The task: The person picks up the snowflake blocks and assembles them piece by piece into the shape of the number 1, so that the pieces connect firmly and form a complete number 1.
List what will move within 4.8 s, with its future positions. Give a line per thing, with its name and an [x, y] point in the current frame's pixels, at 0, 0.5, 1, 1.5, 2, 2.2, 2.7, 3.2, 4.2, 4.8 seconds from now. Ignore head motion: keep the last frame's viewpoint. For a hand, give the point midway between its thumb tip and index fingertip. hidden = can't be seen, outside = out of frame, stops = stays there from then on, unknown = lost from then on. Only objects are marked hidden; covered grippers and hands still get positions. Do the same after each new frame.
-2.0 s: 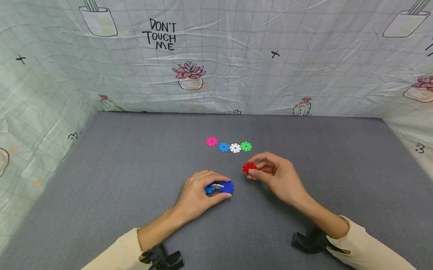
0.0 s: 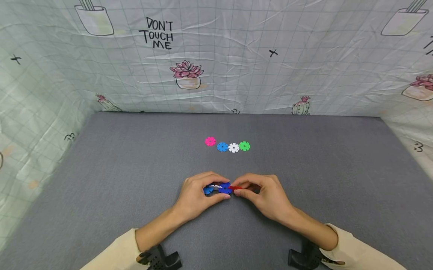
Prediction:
red snowflake block: [235, 188] [234, 185] [233, 183] [232, 185] [229, 187] stops
right hand: [232, 190] [234, 186] [237, 185] [236, 186] [232, 188] [232, 188] [232, 188] [236, 181] [244, 145] [242, 144]

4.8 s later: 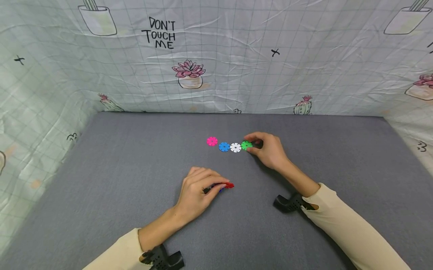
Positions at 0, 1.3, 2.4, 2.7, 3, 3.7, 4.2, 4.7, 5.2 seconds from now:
chain of orange, blue and white snowflake blocks: [210, 190] [210, 189] [210, 188] [210, 188] [210, 188] [210, 188] [201, 185] stops
green snowflake block: [247, 146] [252, 155] [241, 182] [240, 184] [239, 185] [237, 186] [234, 187] [233, 187] [231, 183]
right hand: [244, 144] [250, 154] [239, 183] [238, 185] [237, 185] [234, 187] [232, 187] [230, 187] [232, 180]

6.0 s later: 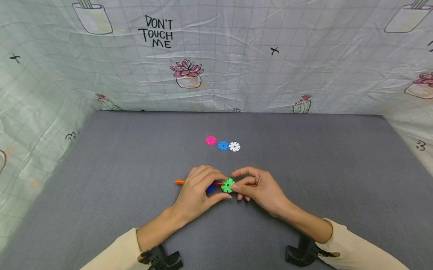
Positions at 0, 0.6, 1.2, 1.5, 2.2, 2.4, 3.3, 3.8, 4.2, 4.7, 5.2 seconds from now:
white snowflake block: [234, 146] [234, 146] [234, 146] [234, 146] [234, 146] [235, 146] [237, 147] [238, 150] [238, 163] [240, 180] [238, 184]
right hand: [230, 182] [230, 181] [240, 159] [240, 147] [235, 144] [234, 145] [235, 146] [236, 149] [236, 164] [238, 181] [236, 184]

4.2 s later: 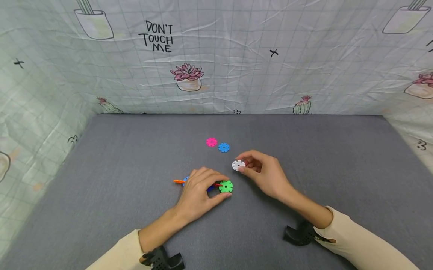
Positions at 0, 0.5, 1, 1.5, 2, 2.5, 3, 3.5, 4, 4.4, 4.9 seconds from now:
chain of orange, blue and white snowflake blocks: [191, 183] [191, 183] [191, 183] [191, 183] [191, 182] [191, 182] [190, 181] [187, 181] [181, 181] [176, 179] [175, 179]
green snowflake block: [226, 187] [226, 186] [226, 186] [225, 187] [225, 187] [224, 186] [224, 186] [222, 182] [218, 181] [213, 180] [210, 179]
white snowflake block: [238, 165] [241, 182] [238, 185] [237, 188] [236, 188] [235, 187] [234, 187] [231, 182] [228, 178] [222, 177] [221, 177]
left hand: [229, 189] [229, 189] [229, 189] [229, 190] [228, 190] [228, 189] [227, 189] [225, 185] [225, 182] [222, 178] [221, 177]
right hand: [237, 166] [239, 182] [237, 186] [235, 189] [234, 189] [233, 188] [231, 187] [233, 184] [230, 179] [224, 177] [224, 176]

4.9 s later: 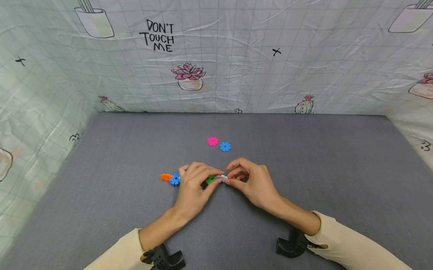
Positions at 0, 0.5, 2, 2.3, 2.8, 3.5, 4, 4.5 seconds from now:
light blue snowflake block: [225, 146] [225, 146] [225, 147] [226, 147] [228, 150] [236, 167] [234, 177] [231, 180]
right hand: [225, 177] [225, 177] [224, 145] [223, 146] [225, 148] [234, 165] [232, 176] [229, 180]

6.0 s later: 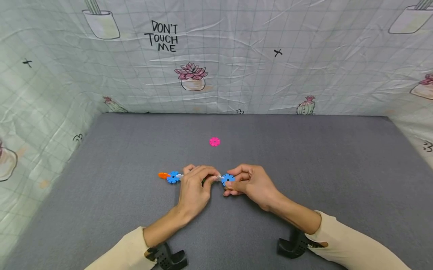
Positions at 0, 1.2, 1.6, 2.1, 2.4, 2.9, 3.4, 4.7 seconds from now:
pink snowflake block: [215, 142] [215, 142] [215, 142] [215, 142] [215, 142] [215, 142] [214, 142] [226, 152]
left hand: [218, 177] [221, 177] [225, 182] stops
right hand: [225, 181] [227, 174] [226, 174] [228, 170] [228, 157] [217, 141] [211, 141] [225, 151]

